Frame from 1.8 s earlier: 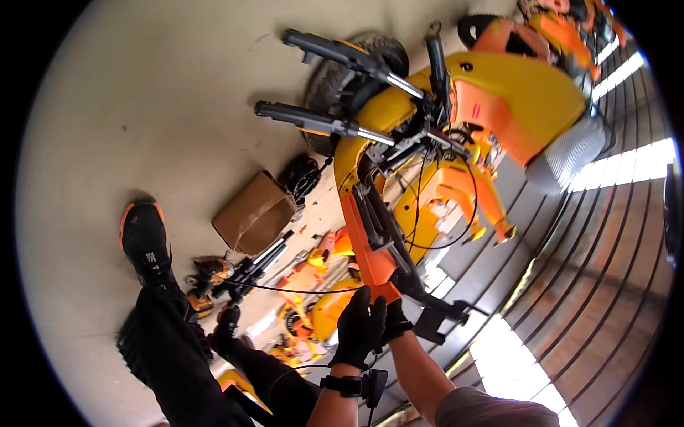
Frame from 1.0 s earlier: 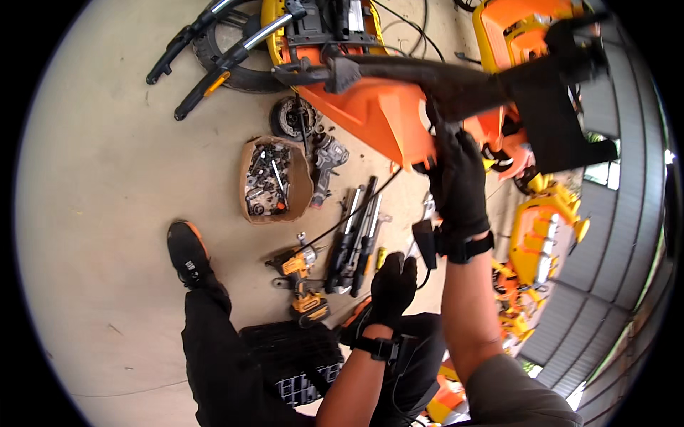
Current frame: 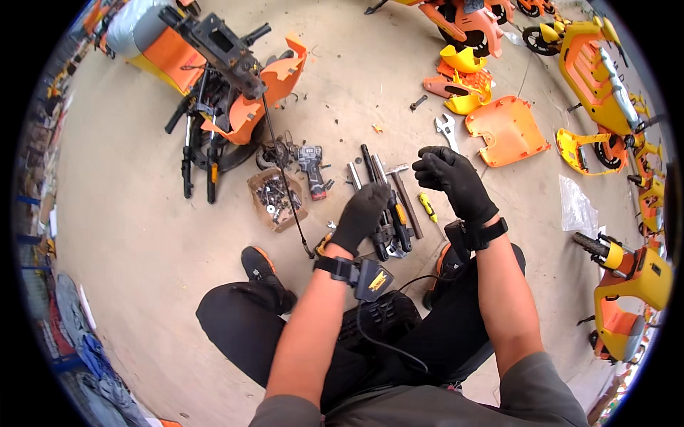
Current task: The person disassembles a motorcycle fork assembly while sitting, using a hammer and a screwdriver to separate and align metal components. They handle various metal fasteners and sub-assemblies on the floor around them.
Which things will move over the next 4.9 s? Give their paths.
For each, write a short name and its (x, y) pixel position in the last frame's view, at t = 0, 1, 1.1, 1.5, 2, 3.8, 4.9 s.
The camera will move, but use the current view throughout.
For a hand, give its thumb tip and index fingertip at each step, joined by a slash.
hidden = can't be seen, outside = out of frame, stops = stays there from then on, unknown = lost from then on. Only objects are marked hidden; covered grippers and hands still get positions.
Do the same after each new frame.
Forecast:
black and chrome fork leg: (393, 205) (393, 205) (393, 205) (393, 205) (393, 205) (385, 190) (436, 166)
left hand: (386, 185)/(383, 187) (348, 157)/(352, 176) (344, 166)/(348, 184) (342, 152)/(348, 172) (338, 152)/(349, 148) (340, 220)/(350, 197) (426, 235)/(410, 227)
right hand: (428, 151)/(418, 155) (449, 167)/(436, 162) (445, 166)/(432, 162) (427, 186)/(424, 187) (408, 230)/(409, 232) (385, 216)/(390, 215) (436, 174)/(418, 164)

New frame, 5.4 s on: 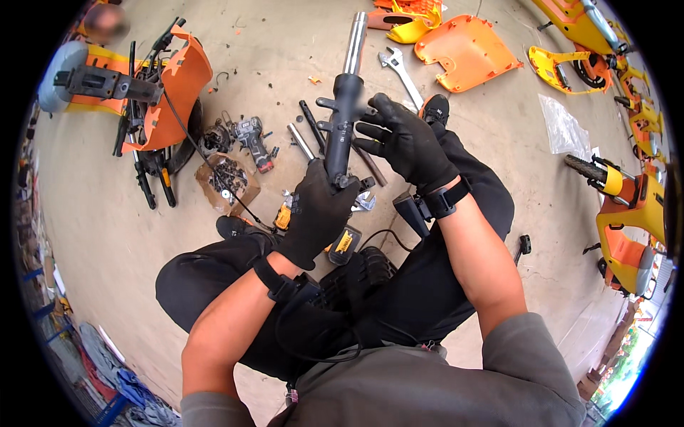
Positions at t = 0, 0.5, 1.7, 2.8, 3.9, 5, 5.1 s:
black and chrome fork leg: (345, 101) (370, 117) (405, 122) (400, 228) (395, 220) stops
black steering stem with triple clamp: (313, 126) (313, 126) (313, 126) (334, 159) (332, 160) stops
left hand: (357, 187)/(341, 180) (365, 196)/(349, 188) (306, 187)/(290, 185) (343, 202)/(348, 197) (329, 172)/(333, 184) (340, 183)/(337, 190) (341, 185)/(337, 192)
right hand: (383, 97)/(363, 104) (376, 114)/(357, 118) (395, 132)/(392, 125) (401, 243)/(401, 238) (398, 239)/(395, 230) (387, 234)/(389, 228) (388, 235)/(390, 229)

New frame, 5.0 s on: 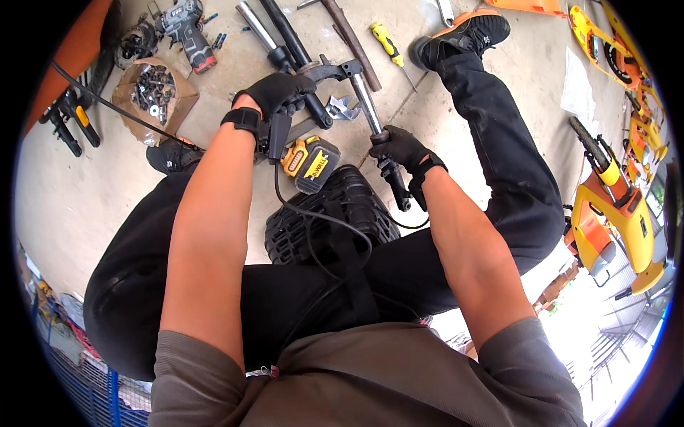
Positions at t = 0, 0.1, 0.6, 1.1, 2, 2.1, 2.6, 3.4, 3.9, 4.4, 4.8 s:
black and chrome fork leg: (378, 137) (381, 139) (356, 54) (333, 39) (340, 57) (338, 60) (340, 64) (338, 60) (321, 56) (305, 61) (315, 62)
black steering stem with triple clamp: (296, 51) (297, 51) outside outside outside outside (193, 18) (189, 32) (146, 60) (104, 92) (123, 74)
left hand: (316, 84)/(309, 93) (317, 88)/(309, 97) (267, 19)/(242, 9) (242, 61)/(220, 44) (256, 97)/(250, 53) (259, 104)/(256, 65) (268, 117)/(265, 111) (264, 124)/(263, 121) (221, 113)/(227, 118) (196, 123)/(194, 124) (215, 118)/(212, 112)
right hand: (370, 153)/(372, 142) (372, 155)/(374, 144) (336, 73)/(347, 55) (314, 60)/(329, 34) (321, 78)/(334, 53) (322, 78)/(333, 54) (330, 83)/(335, 57) (328, 80)/(334, 49) (311, 66)/(316, 51) stops

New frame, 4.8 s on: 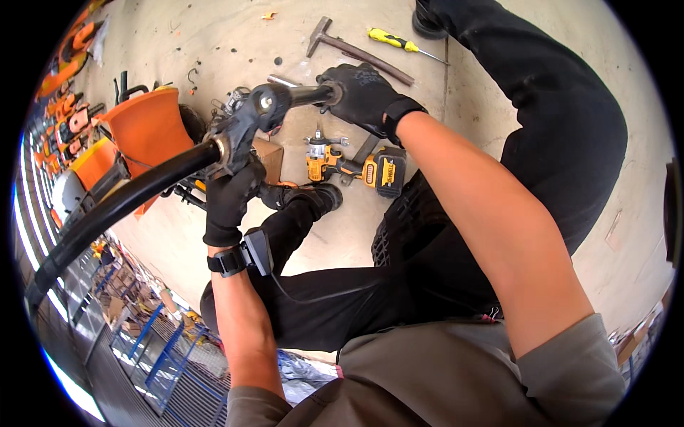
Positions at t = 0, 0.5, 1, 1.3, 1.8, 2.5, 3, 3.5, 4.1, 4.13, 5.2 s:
black and chrome fork leg: (329, 94) (348, 89) (353, 87) (353, 79) (318, 110) (319, 107) (316, 107) (318, 109) (318, 111) (319, 111) (330, 84)
black steering stem with triple clamp: (184, 167) (210, 144) (220, 122) (220, 105) (251, 90) (239, 98) (253, 85) (255, 80) (251, 84) (251, 83) (284, 17)
left hand: (253, 167)/(253, 163) (275, 162)/(273, 152) (281, 153)/(279, 153) (277, 146)/(278, 141) (285, 145)/(287, 137) (285, 148)/(285, 139) (289, 145)/(286, 137) (290, 141)/(290, 135) (290, 143)/(287, 136) (291, 143)/(288, 135) (308, 115)/(302, 108)
right hand: (326, 100)/(322, 86) (343, 105)/(336, 80) (340, 103)/(347, 89) (350, 92)/(350, 83) (318, 31)/(301, 20) (280, 31)/(289, 42) (279, 48)/(281, 44) (332, 98)/(293, 62) (333, 103)/(294, 66) (331, 104)/(293, 66) (345, 87)/(314, 47)

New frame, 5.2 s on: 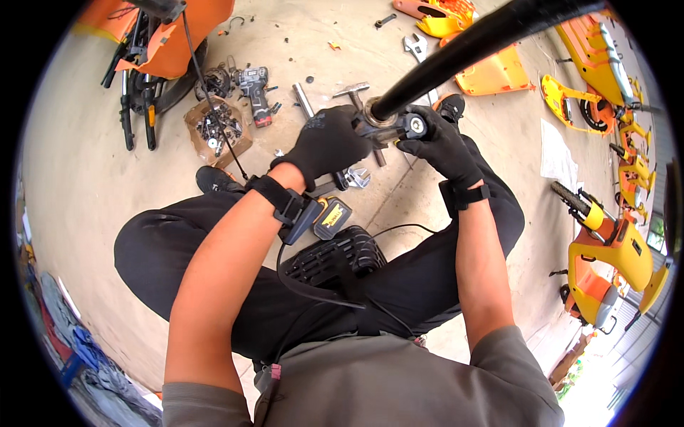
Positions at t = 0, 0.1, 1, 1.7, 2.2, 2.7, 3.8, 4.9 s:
black and chrome fork leg: (393, 137) (394, 139) (373, 146) (362, 150) (373, 142) (368, 163) (376, 152) (371, 149)
black steering stem with triple clamp: (415, 85) (407, 84) (269, 114) (256, 192) (259, 140) (281, 115) (314, 78) (354, 86)
small round black cap: hidden hidden (357, 112) (333, 102) (372, 64) (581, 155) (462, 149) (414, 141)
left hand: (367, 142)/(355, 132) (362, 143)/(351, 133) (313, 160)/(314, 151) (306, 178)/(301, 166) (311, 163)/(313, 158) (313, 161)/(323, 143) (324, 153)/(328, 138) (334, 150)/(331, 141)
right hand: (401, 145)/(401, 111) (398, 145)/(399, 111) (387, 130)/(387, 127) (325, 122)/(319, 121) (354, 73)/(350, 69) (474, 145)/(488, 138) (423, 137)/(415, 134) (403, 127)/(391, 125)

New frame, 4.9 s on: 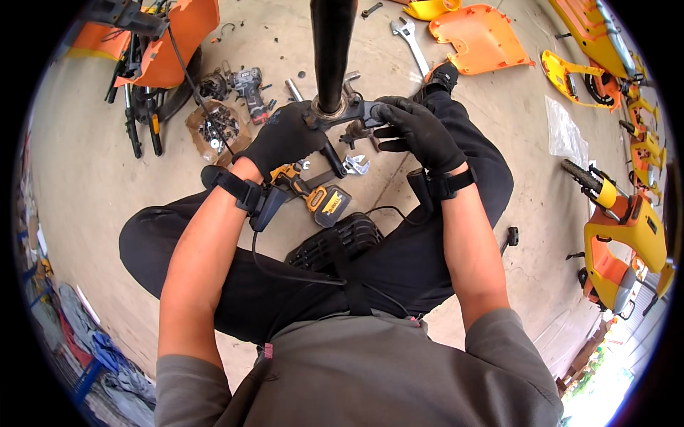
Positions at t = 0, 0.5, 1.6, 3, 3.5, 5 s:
black steering stem with triple clamp: (331, 73) (323, 76) (324, 71) (300, 69) (321, 71) (335, 76)
right hand: (384, 106)/(374, 106) (379, 108)/(366, 103) (393, 99)/(372, 101) (389, 86)/(362, 100) (378, 101)/(364, 102) (384, 97)/(367, 99)

